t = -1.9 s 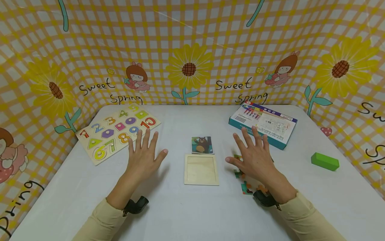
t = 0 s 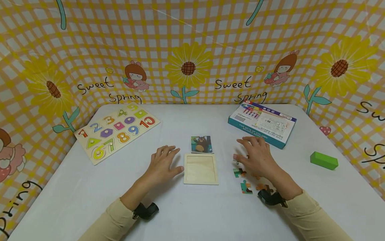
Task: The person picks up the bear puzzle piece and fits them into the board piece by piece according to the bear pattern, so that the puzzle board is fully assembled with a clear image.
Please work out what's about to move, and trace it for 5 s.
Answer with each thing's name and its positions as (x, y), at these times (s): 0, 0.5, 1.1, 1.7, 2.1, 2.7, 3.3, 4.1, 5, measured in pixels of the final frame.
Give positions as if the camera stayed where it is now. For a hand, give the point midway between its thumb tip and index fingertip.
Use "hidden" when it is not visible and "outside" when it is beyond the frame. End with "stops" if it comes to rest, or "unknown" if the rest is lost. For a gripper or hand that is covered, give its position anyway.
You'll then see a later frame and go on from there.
green corner puzzle piece: (237, 157) (237, 157) (237, 157) (238, 158) (238, 158) (236, 157) (227, 156) (210, 158) (197, 161)
left hand: (192, 158) (195, 162) (197, 165) stops
right hand: (246, 148) (247, 151) (248, 154) (250, 158) (250, 158) (249, 156) (241, 156) (223, 157) (210, 160)

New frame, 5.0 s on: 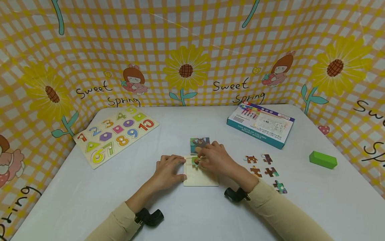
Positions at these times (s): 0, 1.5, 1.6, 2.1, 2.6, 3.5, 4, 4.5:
right hand: (209, 161) (203, 161) (203, 161) (203, 161) (209, 156) (246, 153) (257, 154) (261, 158)

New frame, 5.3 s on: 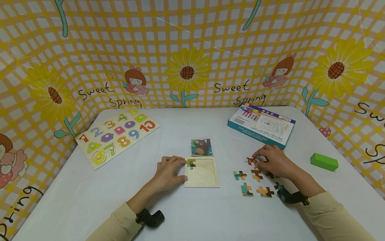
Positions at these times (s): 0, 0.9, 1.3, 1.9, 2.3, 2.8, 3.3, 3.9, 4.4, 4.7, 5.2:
brown bear-face puzzle piece: (252, 161) (249, 159) (237, 158) (213, 160) (204, 162) (200, 163) stops
right hand: (262, 161) (260, 157) (248, 157) (225, 160) (217, 161) (213, 162) stops

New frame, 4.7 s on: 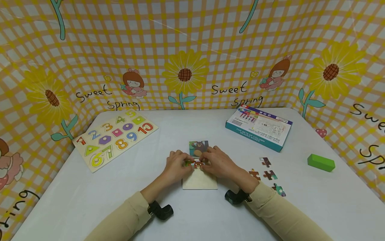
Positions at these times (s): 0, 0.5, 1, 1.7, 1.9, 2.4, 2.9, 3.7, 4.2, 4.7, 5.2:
right hand: (210, 165) (210, 164) (210, 164) (210, 165) (210, 165) (211, 164) (210, 165) (220, 161) (247, 158) (270, 158) (276, 160)

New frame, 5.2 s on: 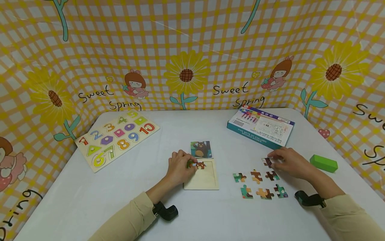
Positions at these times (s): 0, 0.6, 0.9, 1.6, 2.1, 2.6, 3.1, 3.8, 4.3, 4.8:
dark purple-brown corner puzzle piece: (268, 162) (267, 162) (267, 162) (260, 159) (240, 160) (220, 163) (212, 164) (209, 165) stops
right hand: (278, 161) (278, 161) (278, 161) (271, 158) (252, 160) (232, 163) (225, 164) (220, 164) stops

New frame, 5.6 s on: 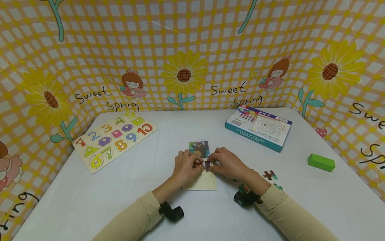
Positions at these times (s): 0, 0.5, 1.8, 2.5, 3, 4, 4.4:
left hand: (213, 164) (213, 164) (213, 164) (211, 163) (196, 168) (194, 175) (194, 175)
right hand: (219, 165) (218, 165) (220, 165) (219, 165) (219, 166) (219, 165) (228, 163)

